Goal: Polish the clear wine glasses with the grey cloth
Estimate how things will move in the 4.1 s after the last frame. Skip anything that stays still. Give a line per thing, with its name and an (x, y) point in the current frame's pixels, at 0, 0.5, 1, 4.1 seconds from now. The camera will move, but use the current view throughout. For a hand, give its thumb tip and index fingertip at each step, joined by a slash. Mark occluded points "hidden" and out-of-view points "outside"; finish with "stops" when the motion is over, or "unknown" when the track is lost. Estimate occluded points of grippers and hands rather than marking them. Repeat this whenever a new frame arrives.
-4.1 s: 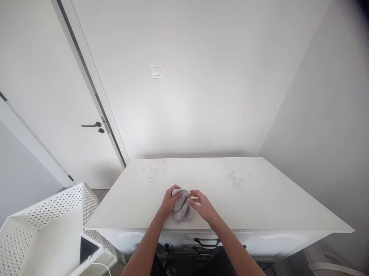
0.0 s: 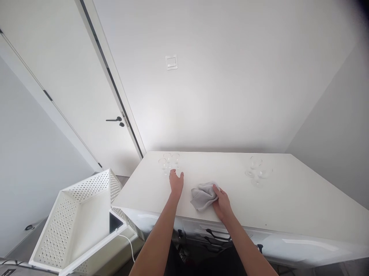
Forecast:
grey cloth: (203, 196) (206, 198) (206, 192) (219, 163)
clear wine glass: (176, 163) (176, 163) (183, 164) (194, 178)
left hand: (181, 173)/(176, 170) (180, 166)/(174, 164) (185, 168)/(180, 164) (194, 183)/(193, 175)
right hand: (213, 186)/(209, 187) (213, 186)/(210, 184) (218, 182)/(212, 180) (219, 163)/(219, 168)

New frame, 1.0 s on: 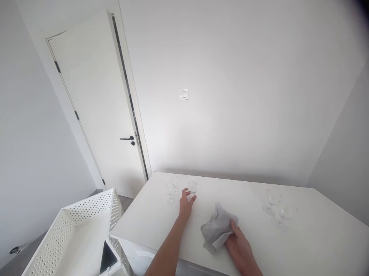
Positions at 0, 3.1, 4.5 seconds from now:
grey cloth: (218, 228) (232, 193) (207, 214)
clear wine glass: (192, 189) (204, 209) (205, 217)
left hand: (193, 195)/(188, 189) (205, 215)/(203, 205) (205, 222)/(206, 229)
right hand: (232, 218)/(225, 213) (233, 194)/(232, 200) (208, 206)/(201, 206)

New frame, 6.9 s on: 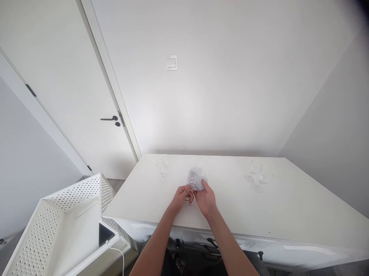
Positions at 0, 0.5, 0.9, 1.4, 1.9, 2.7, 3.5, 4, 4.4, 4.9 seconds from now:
grey cloth: (197, 179) (186, 180) (191, 177) (190, 186) (190, 190) (191, 204) (201, 184) (204, 190) (201, 202) (217, 217)
clear wine glass: (192, 183) (192, 183) (192, 182) (186, 178) (187, 181) (188, 187) (190, 185) (189, 185) (188, 185) (192, 185)
left hand: (188, 185)/(192, 196) (184, 183)/(188, 190) (192, 189)/(193, 194) (187, 183)/(190, 189) (190, 186)/(185, 183) (185, 183)/(188, 179) (195, 193)/(187, 180) (192, 189)/(185, 179) (193, 190)/(187, 177) (195, 190)/(189, 175)
right hand: (204, 179)/(197, 176) (184, 197)/(179, 196) (193, 169)/(190, 173) (185, 191)/(183, 186) (193, 186)/(190, 185) (192, 193)/(189, 197) (201, 183)/(201, 183) (204, 184)/(207, 190) (206, 207)/(195, 191) (198, 211)/(189, 195)

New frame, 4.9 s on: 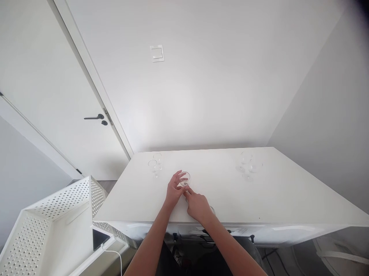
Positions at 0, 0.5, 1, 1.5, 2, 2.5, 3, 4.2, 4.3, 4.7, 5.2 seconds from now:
grey cloth: (211, 209) (223, 205) (234, 201) (245, 197) (243, 197) (243, 197) (213, 185) (208, 173) (204, 178) (202, 184) (201, 186)
clear wine glass: (185, 181) (228, 163) (233, 160) stops
clear wine glass: (153, 167) (153, 167) (153, 167) (153, 167) (153, 167) (156, 167) (192, 175) (199, 182) (198, 182) (199, 184) (196, 185)
left hand: (188, 186)/(181, 171) (182, 180)/(182, 173) (181, 179)/(183, 176) (179, 179)/(177, 192) (160, 172)/(149, 172) (162, 171)/(155, 168) (192, 183)/(187, 176) (196, 188)/(193, 179) (196, 188)/(193, 179) (196, 189)/(196, 181) (184, 178)/(183, 182)
right hand: (192, 205)/(183, 190) (227, 183)/(222, 171) (231, 180)/(228, 168) (229, 181)/(227, 171) (226, 183)/(223, 179) (225, 182)/(222, 177) (216, 170)/(212, 174) (210, 181)/(212, 183) (206, 186)/(209, 189) (207, 194)/(200, 173) (202, 187)/(203, 176)

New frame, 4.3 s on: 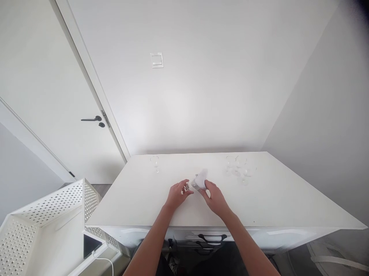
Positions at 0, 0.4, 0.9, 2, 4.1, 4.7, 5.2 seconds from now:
grey cloth: (200, 181) (198, 187) (197, 189) (200, 190) (196, 185) (202, 182) (204, 175)
left hand: (192, 191)/(189, 182) (193, 192)/(192, 184) (180, 181)/(180, 185) (180, 179)/(177, 184) (178, 180)/(174, 187) (185, 183)/(184, 184) (185, 183)/(184, 184)
right hand: (202, 189)/(205, 192) (202, 197)/(196, 176) (198, 190)/(199, 179) (201, 186)/(201, 175) (200, 185)/(198, 176) (201, 183)/(205, 175) (203, 174)/(206, 168)

